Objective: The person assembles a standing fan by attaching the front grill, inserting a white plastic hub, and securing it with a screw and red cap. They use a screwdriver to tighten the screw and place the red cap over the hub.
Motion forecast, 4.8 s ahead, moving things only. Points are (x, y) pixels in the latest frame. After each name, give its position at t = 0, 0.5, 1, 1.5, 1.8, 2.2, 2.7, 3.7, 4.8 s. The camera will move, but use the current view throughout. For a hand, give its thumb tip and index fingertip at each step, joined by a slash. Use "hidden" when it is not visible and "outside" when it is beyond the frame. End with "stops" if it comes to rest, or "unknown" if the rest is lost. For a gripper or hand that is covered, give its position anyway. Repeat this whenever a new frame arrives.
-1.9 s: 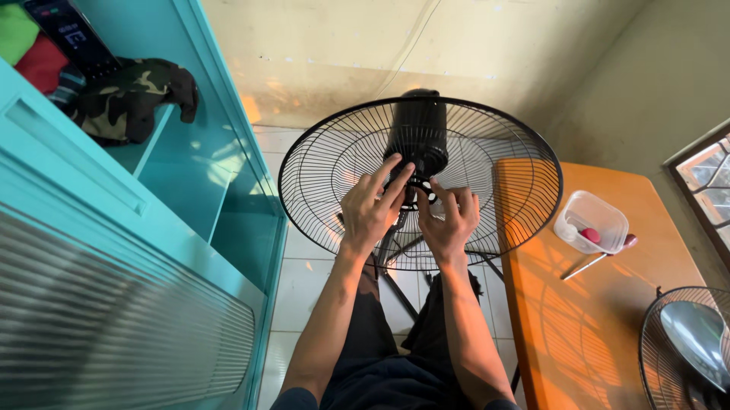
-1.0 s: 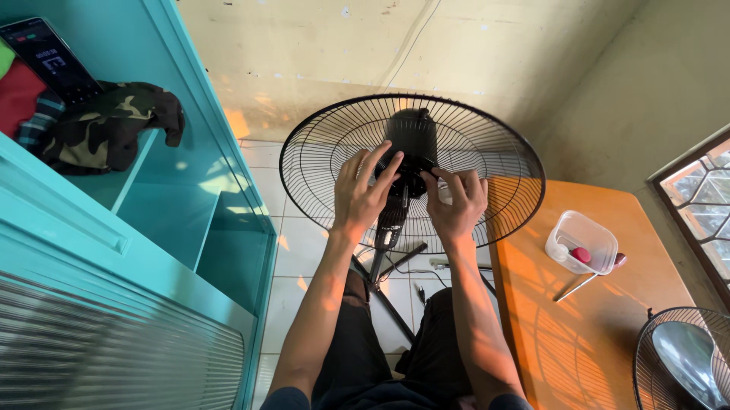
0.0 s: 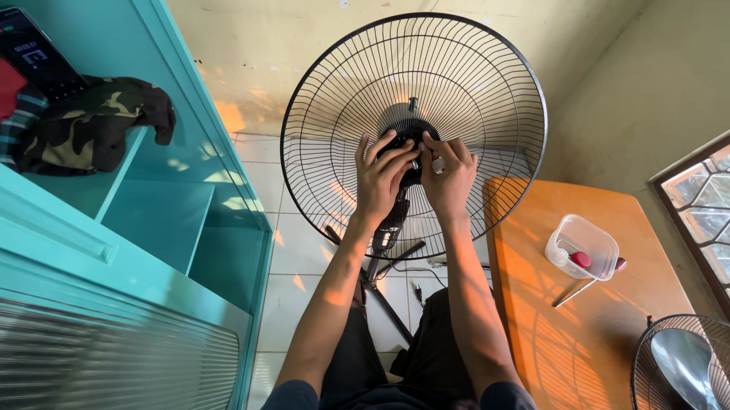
white plastic locking nut: (438, 165) (440, 162) (437, 170) (435, 182) (438, 183) (437, 174) (438, 165) (438, 167) hidden
left hand: (412, 164)/(417, 151) (421, 170)/(411, 131) (409, 161)/(406, 125) (407, 171)/(404, 134) (400, 169)/(398, 143) (400, 150)/(395, 131) (398, 152)/(382, 124) (403, 166)/(390, 128) (394, 151)/(399, 124)
right hand: (424, 145)/(426, 136) (425, 142)/(428, 135) (427, 150)/(430, 132) (417, 168)/(432, 149) (421, 166)/(435, 153) (422, 159)/(436, 147) (423, 152)/(433, 142) (427, 148)/(431, 145) (425, 152)/(426, 149)

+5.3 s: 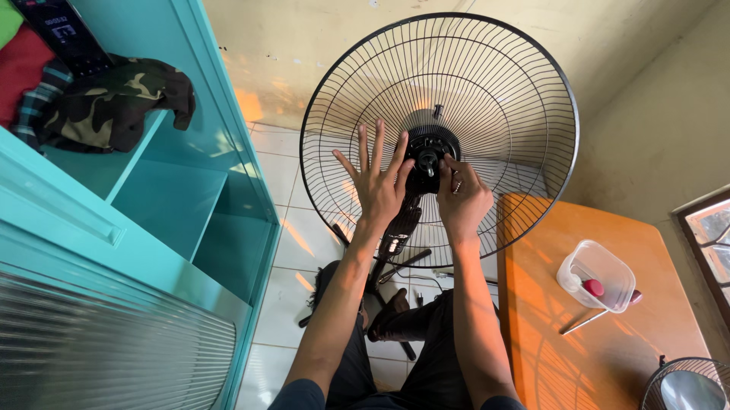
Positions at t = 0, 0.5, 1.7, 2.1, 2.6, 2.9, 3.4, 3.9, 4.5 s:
white plastic locking nut: hidden hidden (456, 190) (463, 193) (463, 184) (452, 175) (428, 158) (425, 162) (425, 155)
left hand: (412, 161)/(407, 133) (405, 165)/(408, 139) (431, 188)/(398, 132) (433, 184)/(409, 133) (433, 183)/(409, 134) (433, 179)/(408, 133) (434, 180)/(408, 132) (434, 181)/(409, 131) (429, 185)/(409, 131)
right hand: (445, 161)/(448, 158) (444, 163)/(448, 161) (428, 178)/(475, 150) (453, 205)/(470, 168) (459, 190)/(471, 167) (455, 185)/(465, 163) (428, 168)/(437, 148) (430, 167)/(434, 142) (418, 175)/(430, 147)

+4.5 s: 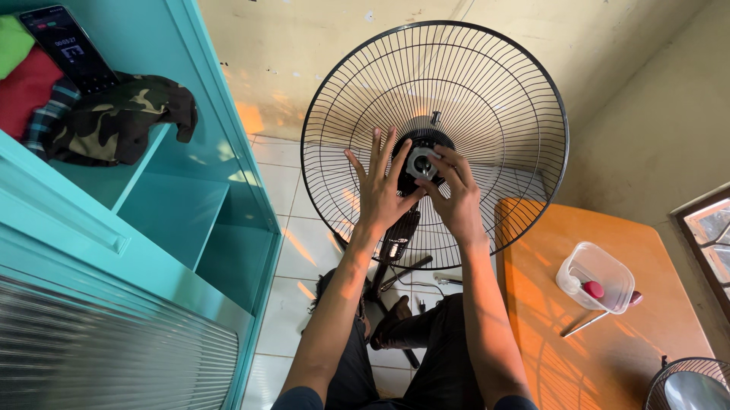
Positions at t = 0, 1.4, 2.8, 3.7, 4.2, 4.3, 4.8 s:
right hand: (417, 182)/(428, 155) (412, 187)/(444, 171) (414, 191)/(440, 161) (414, 184)/(442, 163) (414, 182)/(439, 176) (414, 181)/(443, 169) (411, 181)/(443, 170)

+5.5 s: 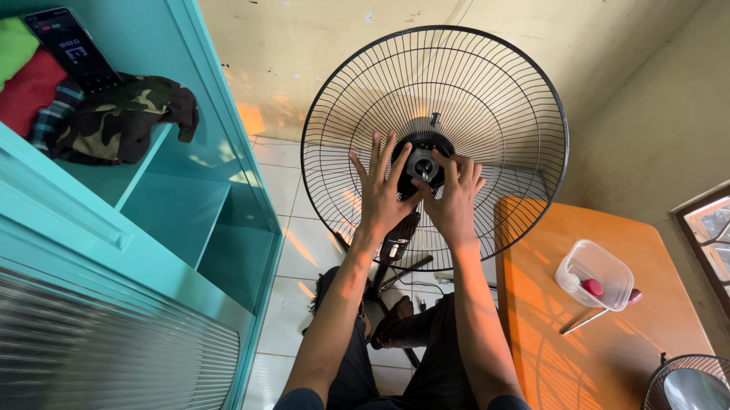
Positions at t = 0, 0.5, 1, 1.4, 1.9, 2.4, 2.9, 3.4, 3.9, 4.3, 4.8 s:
left hand: (426, 191)/(410, 144) (426, 193)/(407, 146) (418, 183)/(412, 153) (410, 184)/(415, 154) (401, 178)/(409, 168) (425, 193)/(402, 172) (423, 191)/(403, 170) (417, 193)/(413, 165) (406, 173)/(421, 154) (411, 168)/(425, 154) (407, 161)/(426, 152)
right hand: (414, 181)/(435, 153) (408, 173)/(439, 178) (426, 183)/(432, 152) (422, 186)/(438, 159) (418, 190)/(442, 173) (427, 187)/(426, 153) (430, 182)/(424, 154) (430, 191)/(434, 166) (422, 187)/(438, 167) stops

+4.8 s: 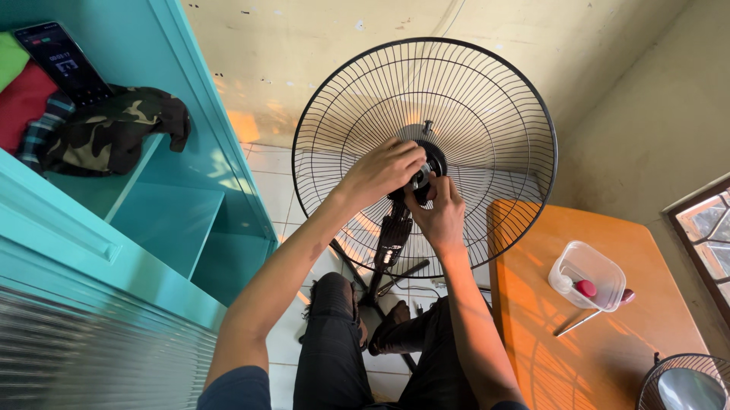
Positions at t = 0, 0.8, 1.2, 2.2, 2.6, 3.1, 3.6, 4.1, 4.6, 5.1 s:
white plastic locking nut: (420, 177) (412, 178) (412, 178) (416, 176) (413, 172) (404, 178) (406, 177) (410, 176) (417, 175) (416, 175)
left hand: (397, 168)/(415, 158) (414, 194)/(394, 173) (413, 195)/(398, 170) (403, 171)/(394, 173) (401, 185)/(406, 158) (417, 194)/(391, 186) (419, 189)/(393, 182) (420, 190)/(398, 179) (413, 196)/(403, 171) (405, 191)/(399, 173)
right hand: (409, 190)/(429, 178) (438, 186)/(412, 157) (439, 186)/(415, 157) (416, 191)/(430, 165) (414, 188)/(425, 158) (418, 180)/(395, 168) (424, 174)/(402, 157) (432, 180)/(412, 155) (425, 184)/(423, 153) (421, 188)/(426, 157)

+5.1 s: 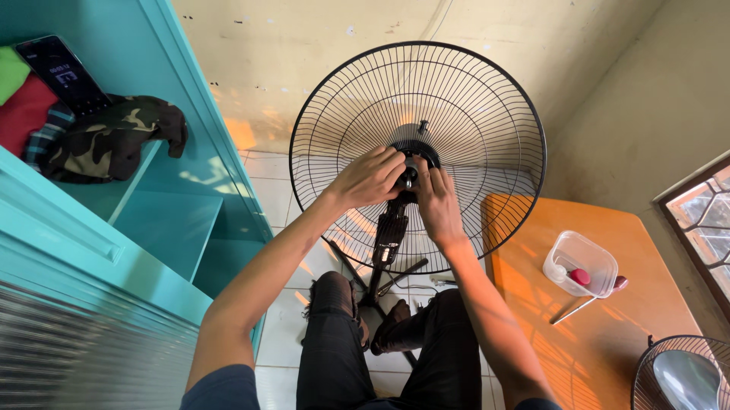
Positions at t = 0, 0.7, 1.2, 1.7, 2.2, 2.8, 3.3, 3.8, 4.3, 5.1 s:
left hand: (399, 190)/(393, 172) (399, 191)/(390, 161) (396, 192)/(386, 161) (401, 188)/(392, 156) (397, 189)/(388, 165) (397, 193)/(381, 171) (399, 193)/(385, 166) (397, 194)/(388, 166) (394, 192)/(395, 161) (396, 192)/(386, 163)
right hand: (415, 186)/(418, 155) (411, 188)/(410, 159) (411, 191)/(416, 160) (411, 189)/(418, 157) (409, 194)/(412, 160) (408, 195)/(416, 163) (405, 195)/(417, 163) (406, 194)/(418, 165) (402, 193)/(420, 163) (400, 192)/(414, 161)

